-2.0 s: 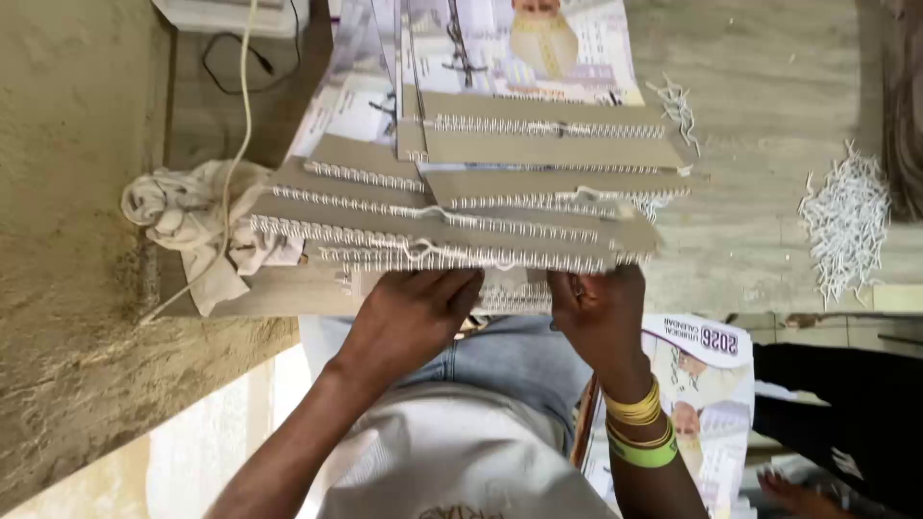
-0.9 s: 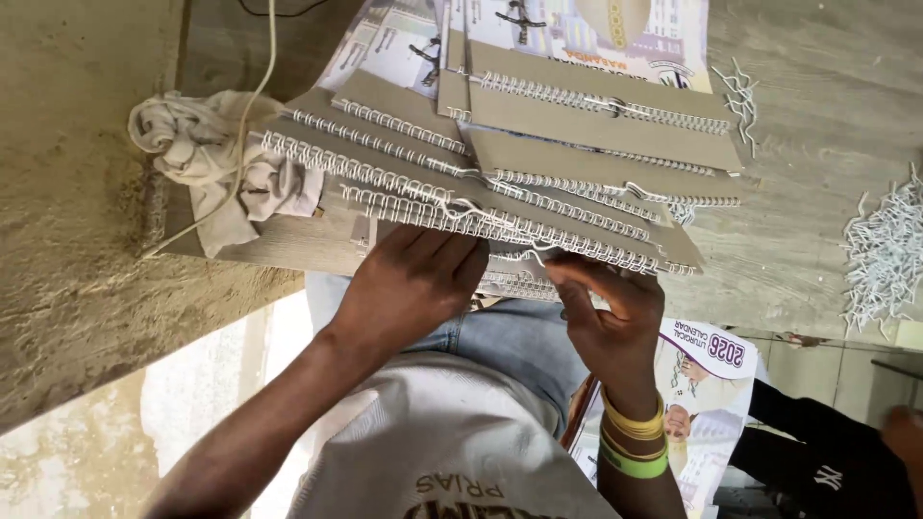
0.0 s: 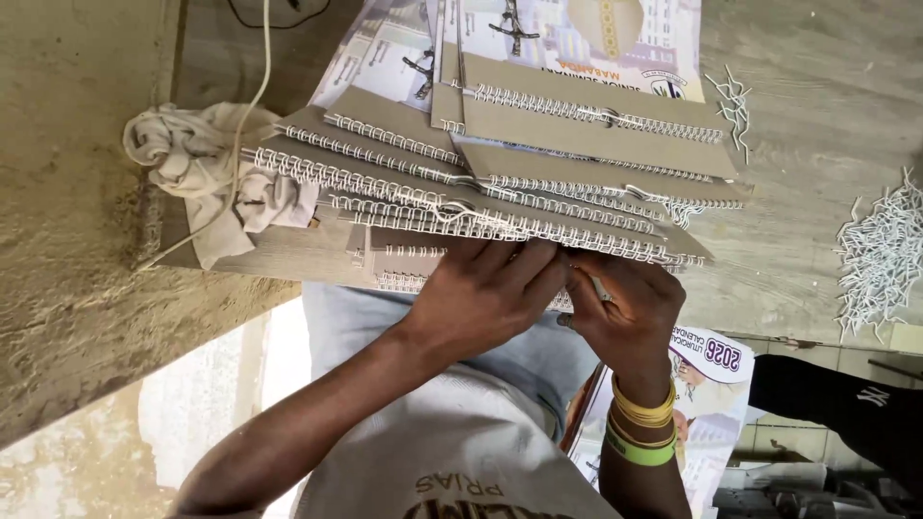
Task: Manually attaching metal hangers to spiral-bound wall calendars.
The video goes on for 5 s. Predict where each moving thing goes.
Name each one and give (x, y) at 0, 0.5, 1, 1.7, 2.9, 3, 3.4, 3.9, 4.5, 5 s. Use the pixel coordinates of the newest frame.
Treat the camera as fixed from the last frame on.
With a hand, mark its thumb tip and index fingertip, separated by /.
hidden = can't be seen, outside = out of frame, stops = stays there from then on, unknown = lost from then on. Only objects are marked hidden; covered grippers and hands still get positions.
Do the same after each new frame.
bunch of spiral-bound calendars: (498, 115) (497, 118) (529, 132) (548, 121) (527, 121) (521, 131) (512, 144) (508, 138) stops
left hand: (535, 258)/(539, 274) (562, 259)/(571, 268) (440, 254)/(435, 304) (499, 222)/(494, 252) (483, 276)/(492, 293) (490, 274)/(491, 290) (481, 273)/(491, 293) (478, 275)/(489, 294) (482, 264)/(487, 293) (443, 260)/(449, 287)
right hand: (565, 255)/(565, 262) (586, 261)/(588, 283) (688, 293)/(694, 278) (717, 250)/(710, 248) (612, 281)/(595, 278) (617, 282)/(602, 284) (599, 286)/(587, 291) (589, 292)/(579, 298) (589, 287)/(582, 289) (554, 287)/(544, 293)

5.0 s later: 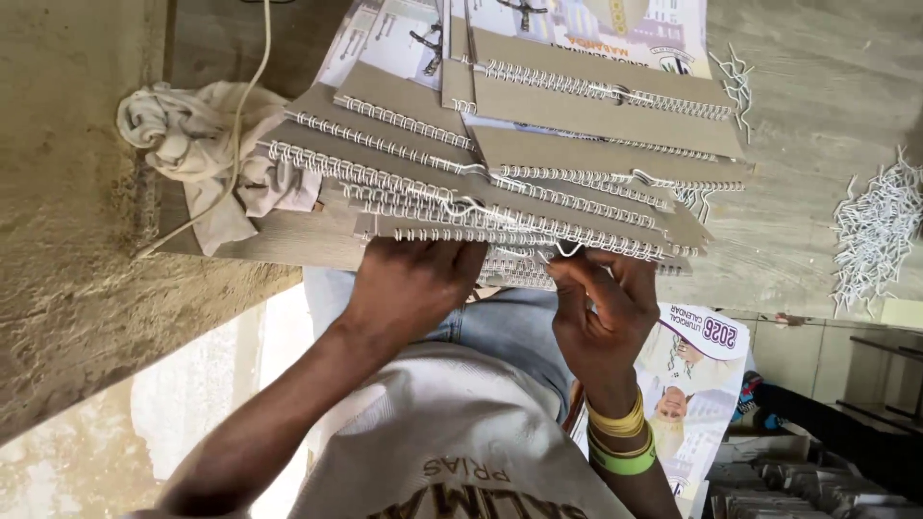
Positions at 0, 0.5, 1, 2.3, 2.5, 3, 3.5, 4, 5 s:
bunch of spiral-bound calendars: (512, 115) (514, 120) (525, 106) (525, 74) (520, 78) (532, 92) (535, 102) (522, 118) (524, 114)
white wire hanger: (567, 251) (575, 243) (589, 221) (581, 223) (581, 234) (587, 239) (571, 255) (570, 254) (589, 218)
left hand: (450, 241)/(456, 268) (550, 258)/(554, 273) (564, 250)/(556, 272) (525, 230)/(531, 237) (515, 231)/(529, 238) (507, 242)/(511, 261) (527, 245)/(535, 262) (497, 250)/(506, 270) (559, 229)/(564, 238)
right hand: (562, 266)/(553, 272) (574, 250)/(577, 257) (587, 248)/(588, 250) (559, 252)/(564, 247) (570, 258)/(569, 255) (584, 257)/(580, 250) (581, 260)/(578, 258) (601, 264)/(591, 262) (595, 233)/(591, 236)

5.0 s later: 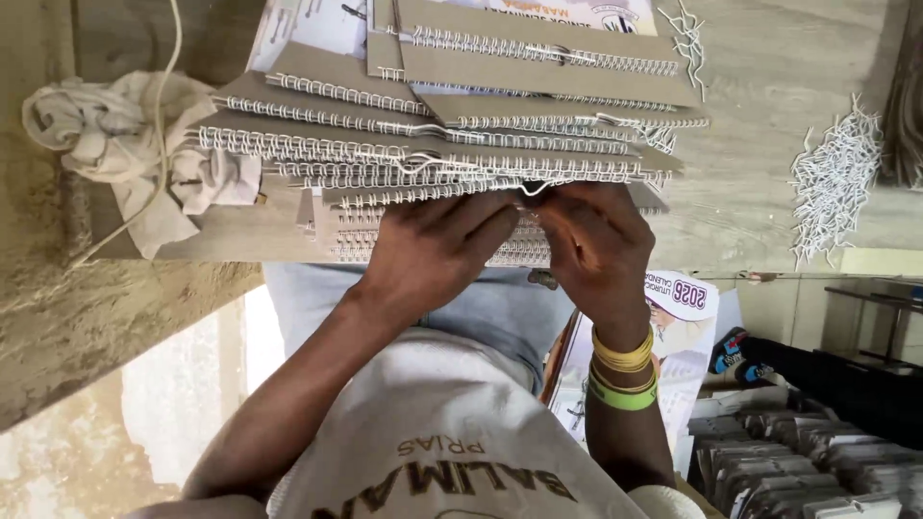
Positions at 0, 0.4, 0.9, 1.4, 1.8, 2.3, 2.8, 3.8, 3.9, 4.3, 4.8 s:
bunch of spiral-bound calendars: (454, 87) (443, 75) (442, 75) (444, 66) (442, 69) (445, 47) outside outside outside outside (490, 9)
white wire hanger: (534, 190) (542, 182) (548, 171) (552, 168) (553, 172) (550, 171) hidden hidden hidden hidden hidden
left hand: (500, 204)/(508, 213) (497, 194)/(503, 216) (505, 193)/(512, 218) (514, 186)/(524, 213) (534, 186)/(517, 214) (534, 193)/(533, 214) (420, 123)/(421, 124) (550, 59)/(559, 45) (595, 101)/(598, 82) (568, 96)/(579, 81) (499, 135)/(516, 91)
right hand: (541, 206)/(537, 209) (549, 196)/(550, 201) (546, 195)/(550, 202) (552, 201)/(558, 189) (549, 203)/(555, 196) (557, 180)/(554, 180) (575, 194)/(568, 224) (513, 171)/(519, 168) (516, 154)/(512, 185) (518, 150)/(534, 190) (509, 162)/(532, 174)

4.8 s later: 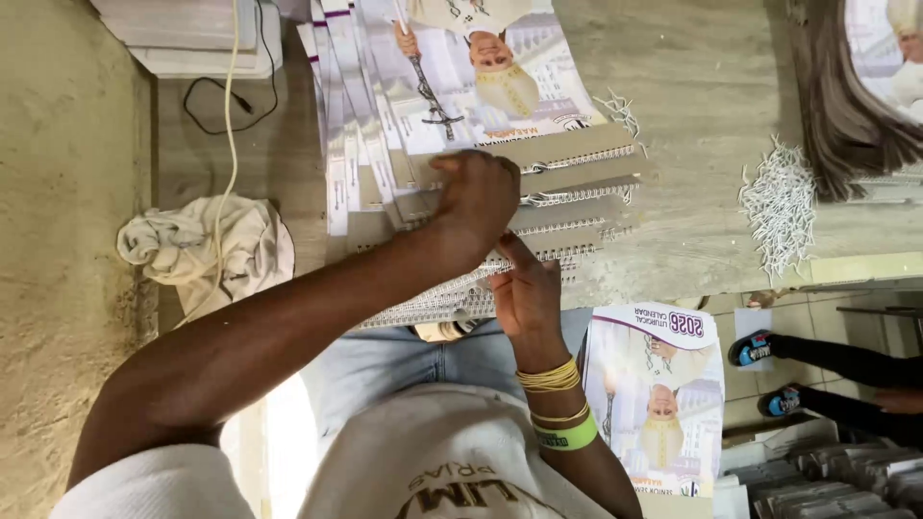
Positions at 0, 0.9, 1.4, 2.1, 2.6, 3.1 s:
bunch of spiral-bound calendars: (461, 123) (470, 96) (471, 105) (467, 163) (537, 92) (663, 81)
left hand: (482, 207)/(490, 174) (485, 173)/(489, 136) (504, 131)/(516, 129) (550, 319)/(570, 257) (378, 51)/outside (401, 0)/outside
right hand: (491, 224)/(514, 233) (563, 195)/(569, 195) (548, 201)/(573, 200) (586, 229)/(597, 240) (644, 119)/(700, 47) unknown

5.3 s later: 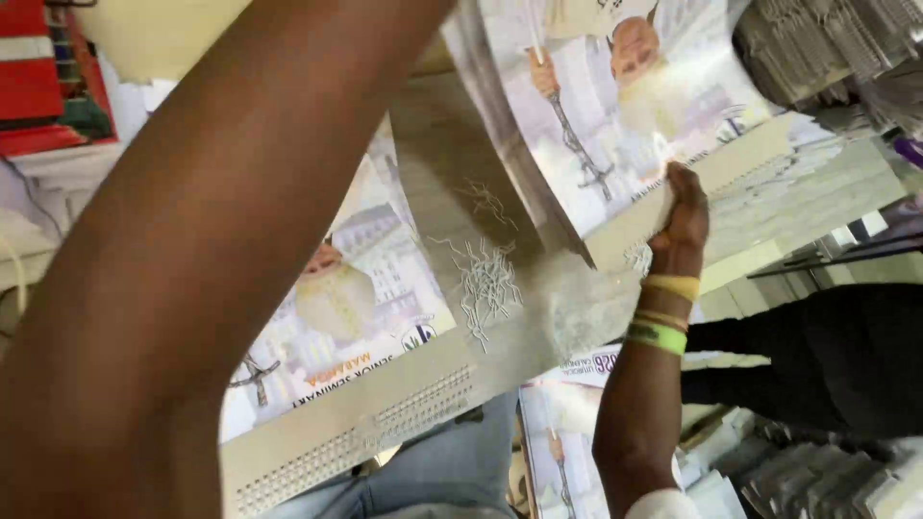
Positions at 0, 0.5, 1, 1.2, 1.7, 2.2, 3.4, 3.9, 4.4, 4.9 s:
bunch of spiral-bound calendars: (635, 101) (561, 152) (559, 171) stops
spiral-bound wall calendar: (339, 303) (339, 303) (339, 303) (339, 303) (339, 303) (292, 302) (305, 325) (289, 330) (291, 326) (287, 320)
white wire hanger: hidden hidden hidden (542, 297) (538, 278) hidden (354, 420) (375, 413) (383, 399) (378, 396)
right hand: (668, 164)/(662, 168) (612, 185)/(617, 193) (515, 303)/(508, 300) (519, 304)/(516, 298) (507, 285)/(503, 283) (523, 299)/(517, 294) (343, 442)/(337, 452) (344, 432)/(342, 444) (337, 426)/(336, 427) (339, 412)/(328, 403)

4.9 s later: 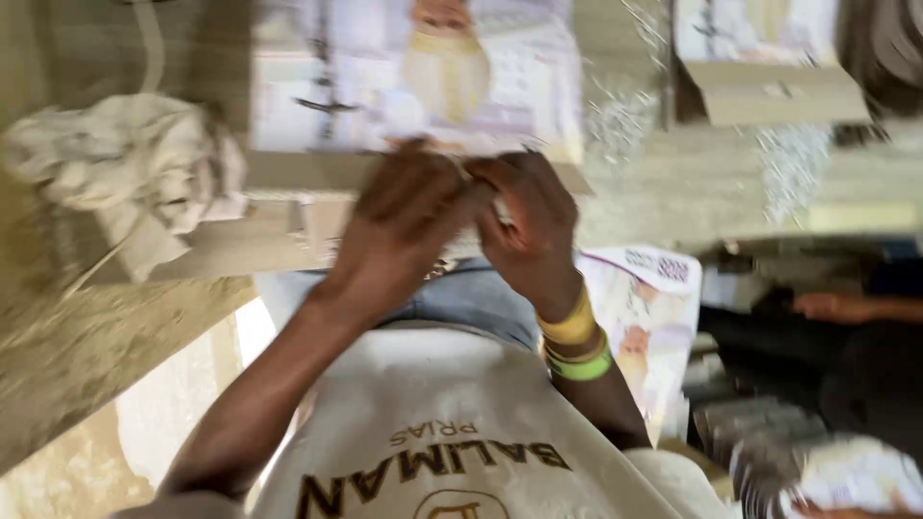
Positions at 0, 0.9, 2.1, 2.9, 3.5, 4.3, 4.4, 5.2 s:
spiral-bound wall calendar: (418, 72) (427, 60) outside stops
spiral-bound wall calendar: hidden (456, 209) (425, 118) (404, 117) (438, 101) (417, 104) (415, 106) (434, 111)
white wire hanger: (480, 201) (472, 191) (495, 58) stops
white wire hanger: hidden (607, 190) (519, 203) (442, 196) (437, 193) (455, 190) (456, 190) (441, 200)
left hand: (483, 190)/(492, 184) (401, 150)/(400, 160) (393, 197)/(394, 197) (376, 195)/(391, 200) (389, 162)/(398, 175) (424, 182)/(434, 201) (433, 180)/(440, 197) (395, 173)/(417, 191)
right hand: (478, 183)/(474, 167) (609, 200)/(611, 190) (550, 195)/(546, 193) (477, 200)/(472, 207) (450, 204)/(462, 188) (465, 178)/(460, 188) (464, 177)/(461, 189) (565, 192)/(567, 188)

